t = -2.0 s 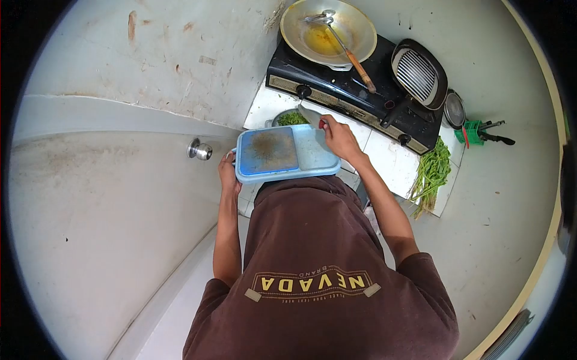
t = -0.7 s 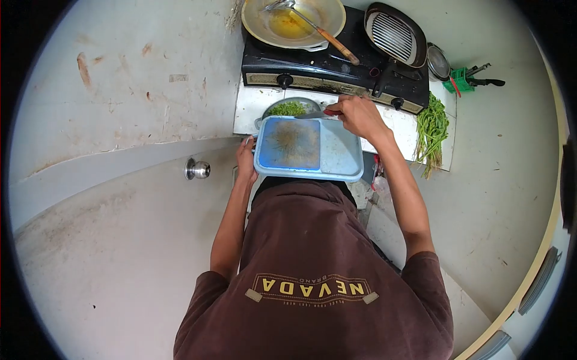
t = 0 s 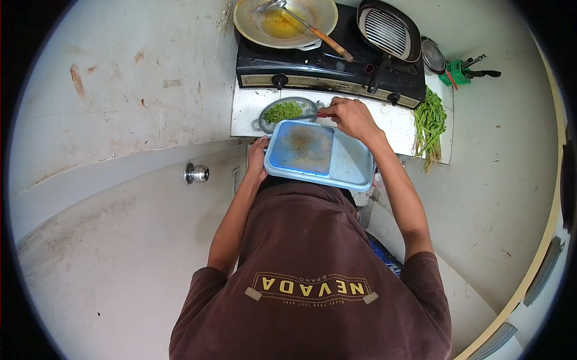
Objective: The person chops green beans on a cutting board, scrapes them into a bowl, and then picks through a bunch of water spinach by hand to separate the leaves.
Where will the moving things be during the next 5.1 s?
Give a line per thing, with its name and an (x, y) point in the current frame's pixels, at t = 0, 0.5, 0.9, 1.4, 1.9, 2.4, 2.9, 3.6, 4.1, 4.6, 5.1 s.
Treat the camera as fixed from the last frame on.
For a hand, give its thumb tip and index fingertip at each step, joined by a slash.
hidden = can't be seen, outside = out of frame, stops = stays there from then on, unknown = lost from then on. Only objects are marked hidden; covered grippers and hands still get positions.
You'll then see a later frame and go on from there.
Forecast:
blue plastic cutting board: (319, 155) (305, 150) (290, 150) (295, 145) (293, 140) (354, 143) (369, 128) stops
red-handled knife: (316, 115) (297, 119) (317, 112) (290, 111) (358, 131) (408, 155) (419, 140) (416, 137) (385, 129) (367, 111) (367, 109)
left hand: (265, 137)/(272, 136) (248, 139)/(256, 137) (231, 147)/(238, 144) (237, 140)/(245, 136) (237, 138)/(244, 134) (321, 124)/(319, 122) (344, 117)/(333, 115) (350, 124)/(337, 118) (345, 143)/(337, 140) (345, 123)/(344, 124) (346, 117)/(347, 120)
right hand: (337, 117)/(324, 114) (313, 131)/(301, 120) (334, 120)/(324, 113) (305, 114)/(295, 111) (356, 143)/(361, 145) (397, 161)/(401, 159) (412, 146)/(416, 144) (410, 146)/(412, 144) (393, 139)/(392, 129) (378, 116)/(376, 110) (382, 119)/(383, 110)

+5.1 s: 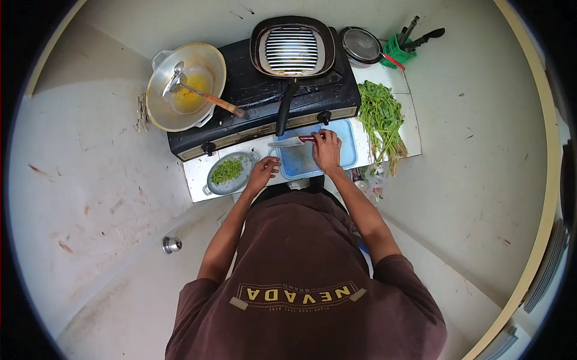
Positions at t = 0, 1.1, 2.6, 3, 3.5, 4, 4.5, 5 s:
left hand: (274, 161)/(280, 161) (295, 170)/(298, 171) (378, 137)/(383, 126) (368, 143)/(377, 136) (366, 144)/(377, 137) (373, 137)/(374, 133) (375, 137)/(372, 135) (378, 142)/(383, 127)
right hand: (316, 145)/(315, 135) (344, 204)/(349, 197) (394, 153)/(395, 149) (386, 155)/(388, 149) (390, 147)/(392, 140) (402, 136)/(403, 128) (383, 146)/(382, 140) (390, 145)/(392, 136)

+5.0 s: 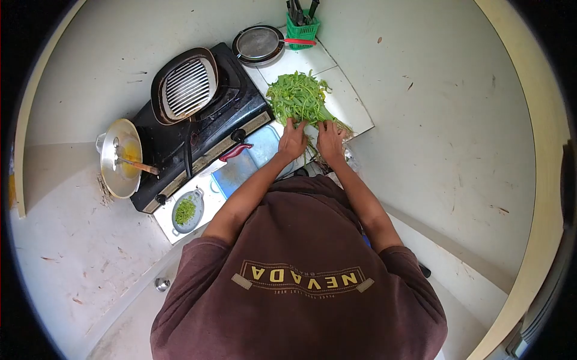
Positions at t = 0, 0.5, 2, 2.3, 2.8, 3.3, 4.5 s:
bunch of water spinach: (304, 101) (304, 101) (305, 102) (313, 100) (318, 97) (323, 99) (317, 97)
left hand: (303, 137)/(303, 120) (296, 126)/(295, 118) (290, 104)/(294, 103) (292, 101)/(295, 100) (301, 99)/(300, 92) (281, 90)/(282, 86) (326, 112)/(330, 108)
right hand: (322, 133)/(321, 123) (321, 125)/(323, 121) (316, 128)/(321, 118) (328, 115)/(336, 109) (338, 115)/(343, 109) (345, 115)/(346, 111) (324, 121)/(331, 106)

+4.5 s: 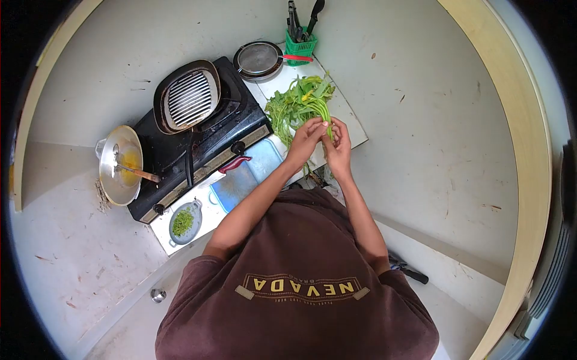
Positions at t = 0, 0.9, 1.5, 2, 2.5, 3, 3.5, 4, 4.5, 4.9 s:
bunch of water spinach: (316, 110) (305, 126) (302, 134) (302, 136) (291, 117) (287, 118) (287, 120) (293, 117) (289, 122) (289, 123)
left hand: (324, 124)/(328, 120) (310, 133)/(309, 132) (304, 131)/(308, 133) (304, 122)/(308, 127) (291, 101)/(295, 106) (283, 96)/(289, 98) (276, 94)/(285, 97) (273, 93)/(280, 95) (281, 93)/(289, 98) (284, 95)/(292, 100)
right hand: (322, 133)/(328, 118) (320, 144)/(321, 136) (319, 160)/(317, 155) (315, 173)/(312, 169) (307, 175)/(314, 177) (317, 183)/(324, 180) (319, 183)/(325, 179) (313, 187)/(321, 184) (332, 175)/(337, 172) (335, 172)/(338, 169)

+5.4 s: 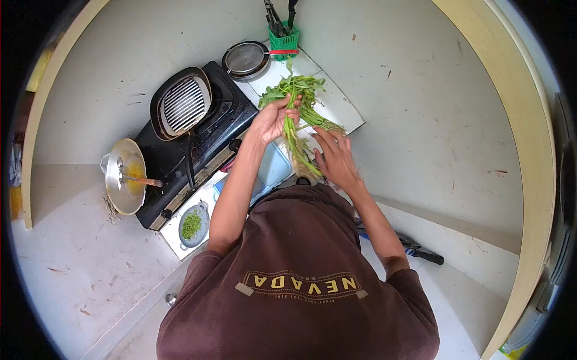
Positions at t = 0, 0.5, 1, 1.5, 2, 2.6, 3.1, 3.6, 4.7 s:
bunch of water spinach: (290, 119) (292, 120) (296, 119) (296, 115) (286, 102) (265, 85) (295, 112) stops
left hand: (290, 93)/(301, 97) (288, 102)/(300, 104) (297, 107)/(303, 109) (297, 99)/(304, 103) (276, 77)/(284, 78) (262, 71)/(268, 71) (307, 109)/(303, 110) (301, 128)/(301, 121) (189, 172)/(190, 170)
right hand: (318, 152)/(316, 135) (324, 139)/(322, 129) (307, 125)/(309, 122) (309, 132)/(310, 128) (319, 157)/(317, 153) (342, 153)/(342, 152) (319, 136)/(318, 135) (317, 131)/(317, 129) (231, 185)/(231, 187)

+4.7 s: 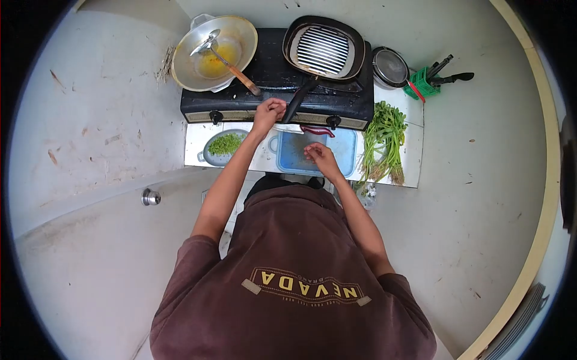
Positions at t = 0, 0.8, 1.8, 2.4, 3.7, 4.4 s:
water spinach sprig: hidden hidden hidden hidden (387, 126) (347, 140)
water spinach sprig: hidden hidden hidden (424, 145) (445, 148) (358, 132)
left hand: (284, 105)/(285, 105) (285, 138)/(287, 139) (373, 162)/(372, 154) (389, 152)/(385, 148) (389, 137)/(390, 137) (348, 161)/(352, 160)
right hand: (308, 149)/(306, 150) (325, 168)/(321, 169) (392, 168)/(396, 165) (417, 164)/(418, 159) (434, 160)/(429, 154) (355, 175)/(352, 171)

